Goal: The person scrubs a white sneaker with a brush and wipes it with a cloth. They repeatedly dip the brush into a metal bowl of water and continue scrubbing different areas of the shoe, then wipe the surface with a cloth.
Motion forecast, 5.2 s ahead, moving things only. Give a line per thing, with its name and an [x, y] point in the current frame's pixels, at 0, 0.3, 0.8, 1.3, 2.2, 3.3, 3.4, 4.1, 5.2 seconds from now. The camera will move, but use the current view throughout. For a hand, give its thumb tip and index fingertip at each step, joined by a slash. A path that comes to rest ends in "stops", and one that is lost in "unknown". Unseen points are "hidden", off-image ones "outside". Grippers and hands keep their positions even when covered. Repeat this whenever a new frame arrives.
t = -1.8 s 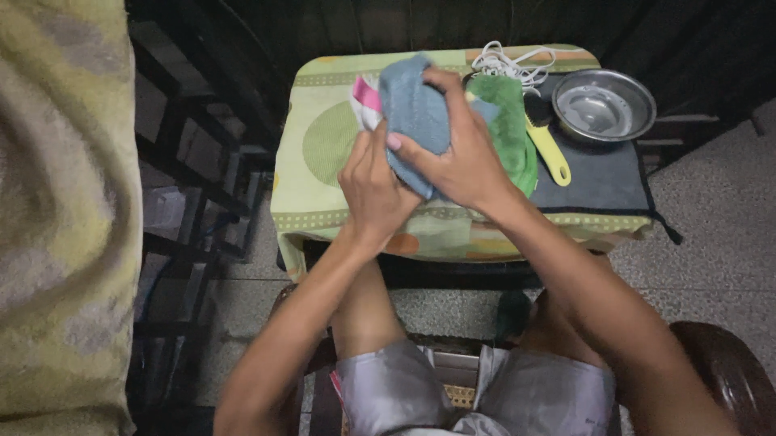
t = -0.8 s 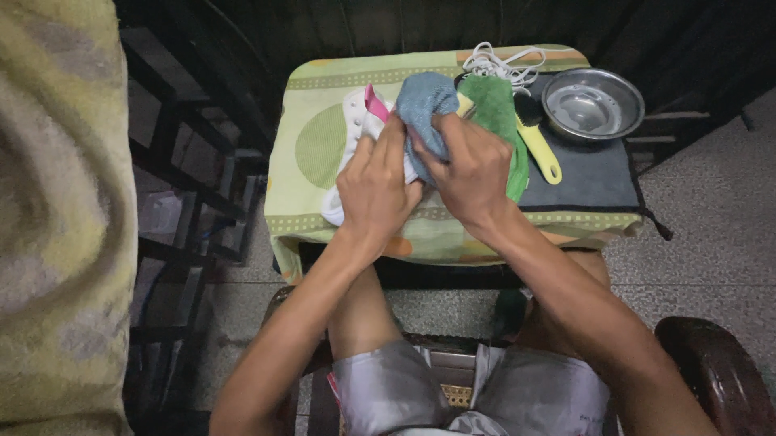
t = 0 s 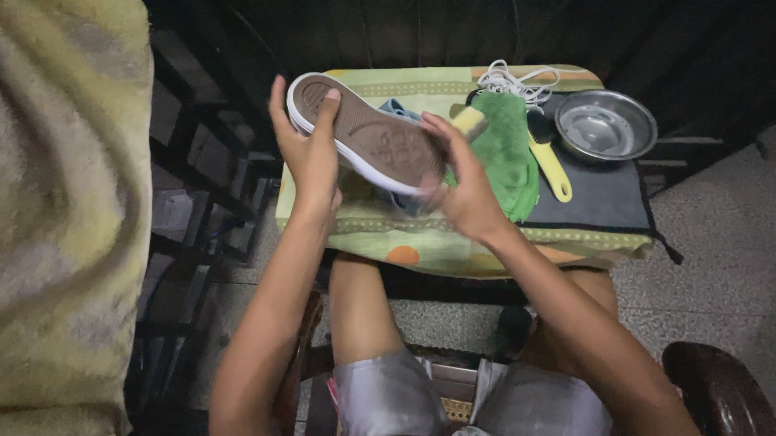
white sneaker with pink tab: [367, 137] [449, 119] [405, 158] [433, 173] [450, 181] [457, 194] [462, 199] [459, 196] [468, 195]
wooden scrub brush: [468, 124] [468, 126] [469, 129] [508, 107] [594, 117] [536, 121] [508, 129] [474, 150] [462, 172]
green cloth: [501, 155] [490, 180] [476, 131] stops
left hand: [331, 95]/[280, 76] [377, 109]/[368, 118] [419, 155]/[396, 121] [444, 179]/[417, 132] [447, 187]/[438, 145] [445, 206]/[449, 154] [453, 199]/[456, 153] [458, 207]/[450, 163] [459, 216]/[447, 169]
right hand: [407, 189]/[426, 115] [470, 143]/[522, 62] [460, 153]/[471, 111] [494, 123]/[512, 92] [571, 133]/[613, 101] [518, 138]/[540, 97] [486, 152]/[503, 112] [451, 187]/[456, 143] [451, 210]/[448, 162]

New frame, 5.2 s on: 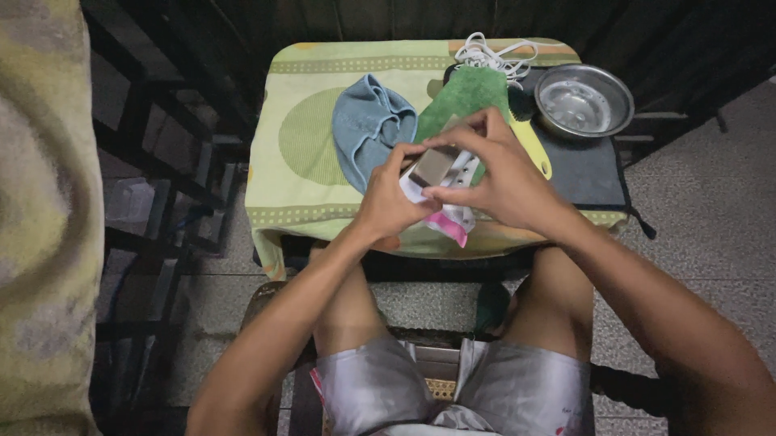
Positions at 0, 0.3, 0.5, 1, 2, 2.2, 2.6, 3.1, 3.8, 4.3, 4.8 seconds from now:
white sneaker with pink tab: [449, 178] [439, 166] [445, 163] [453, 165] [445, 170] [446, 172] [443, 164] [440, 155] [441, 146] stops
wooden scrub brush: [443, 155] [474, 115] [492, 105] [433, 161] [463, 127] [460, 137] [484, 113] [470, 131] [467, 132] [474, 127] [457, 145]
left hand: [440, 201]/[426, 152] [444, 190]/[428, 142] [444, 190]/[431, 141] [449, 194]/[437, 146] [447, 180]/[426, 147] [451, 184]/[429, 149] [443, 184]/[420, 143] [439, 183]/[416, 142] [442, 177]/[425, 134] [440, 179]/[425, 131] [436, 181]/[422, 132]
right hand: [431, 195]/[427, 144] [449, 160]/[460, 110] [465, 141]/[483, 94] [415, 208]/[417, 156] [430, 171]/[445, 122] [438, 174]/[446, 129] [455, 150]/[482, 103] [445, 169]/[473, 124] [439, 167]/[464, 119] [446, 171]/[470, 121] [434, 180]/[454, 130]

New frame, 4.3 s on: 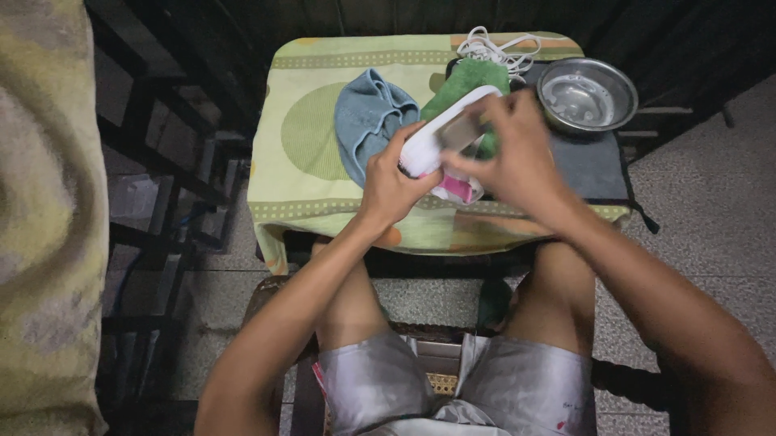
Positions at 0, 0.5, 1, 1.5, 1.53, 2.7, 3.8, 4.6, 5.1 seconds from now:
white sneaker with pink tab: [444, 138] [445, 136] [442, 139] [436, 141] [437, 142] [439, 146] [437, 148] [441, 162] [442, 162]
wooden scrub brush: [474, 120] [458, 137] [496, 105] [477, 116] [486, 107] [491, 95] [476, 116] [458, 124] [476, 108]
left hand: [441, 172]/[425, 125] [437, 174]/[422, 126] [439, 173]/[420, 126] [428, 175]/[410, 135] [428, 175]/[410, 135] [427, 182]/[411, 138] [430, 179]/[409, 136] [436, 187]/[422, 142] [437, 191]/[420, 145]
right hand: [447, 164]/[470, 113] [435, 173]/[454, 123] [466, 141]/[495, 93] [449, 158]/[469, 107] [452, 154]/[473, 104] [465, 136]/[480, 90] [453, 162]/[459, 112] [441, 168]/[438, 112] [453, 151]/[466, 95]

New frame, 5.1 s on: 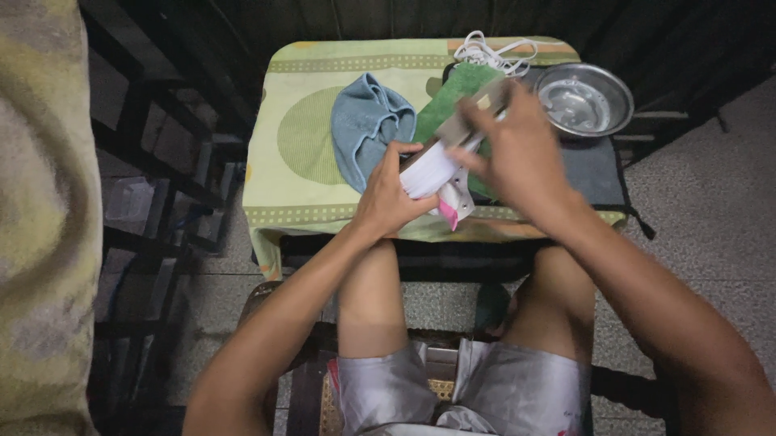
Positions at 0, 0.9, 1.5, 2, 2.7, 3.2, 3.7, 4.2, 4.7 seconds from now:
wooden scrub brush: [473, 114] [451, 130] [447, 129] [499, 93] [464, 122] [487, 101] [494, 100] [462, 123] [448, 137]
right hand: [449, 156]/[463, 101] [436, 164]/[436, 117] [436, 168]/[431, 118] [473, 127]/[490, 78] [445, 166]/[447, 116] [464, 137]/[478, 91] [466, 141]/[481, 89] [451, 166]/[446, 116] [428, 177]/[432, 129]

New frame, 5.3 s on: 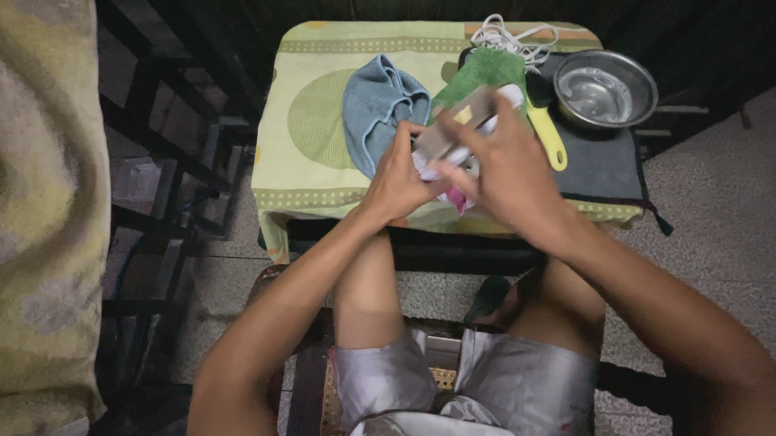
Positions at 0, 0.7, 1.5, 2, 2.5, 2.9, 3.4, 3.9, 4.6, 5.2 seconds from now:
white sneaker with pink tab: [458, 153] [450, 140] [447, 131] [453, 134] [455, 144] [451, 155] [454, 146] [457, 143] [455, 149] [458, 135]
wooden scrub brush: [456, 125] [475, 122] [473, 131] [519, 90] [521, 78] [482, 108] [511, 86] [521, 80] [507, 86] [539, 83]
left hand: [445, 184]/[424, 137] [440, 177]/[420, 133] [436, 170]/[414, 133] [436, 171]/[413, 130] [440, 180]/[422, 137] [440, 180]/[423, 138] [438, 179]/[422, 136] [440, 179]/[420, 139] [440, 182]/[421, 140] [439, 175]/[417, 136]
right hand: [432, 173]/[438, 118] [448, 168]/[463, 112] [451, 177]/[461, 124] [487, 139]/[502, 86] [493, 120]/[513, 67] [458, 151]/[466, 101] [487, 122]/[499, 77] [502, 109]/[511, 75] [489, 114]/[486, 80] [511, 110]/[533, 75]

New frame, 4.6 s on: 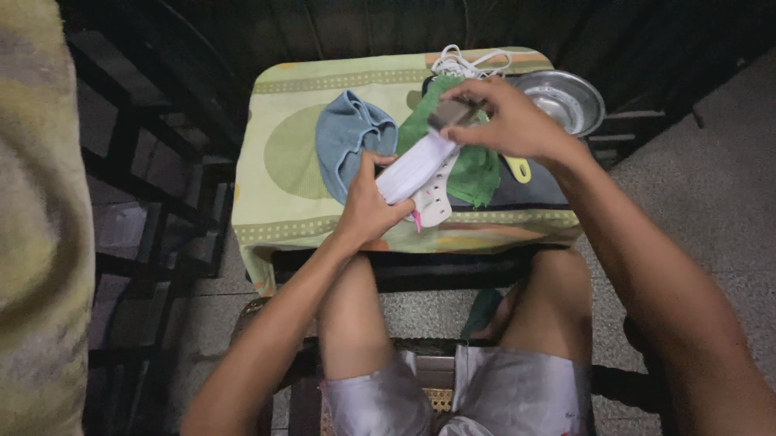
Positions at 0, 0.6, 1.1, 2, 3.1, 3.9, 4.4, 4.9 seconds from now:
white sneaker with pink tab: [421, 170] [422, 156] stops
wooden scrub brush: [461, 108] [490, 103] [481, 106] [471, 98] [458, 110] [478, 98] [462, 94] [455, 89]
left hand: [410, 201]/[388, 164] [409, 195]/[385, 160] [406, 191]/[381, 160] [403, 185]/[379, 158] [402, 182]/[377, 159] [404, 182]/[377, 159] [405, 191]/[380, 161] [406, 190]/[380, 160]
right hand: [447, 135]/[441, 104] [468, 129]/[483, 96] [458, 137]/[474, 99] [447, 123]/[471, 85] [435, 146]/[456, 101] [455, 122]/[480, 87] [448, 109]/[452, 84] [436, 108]/[443, 81]

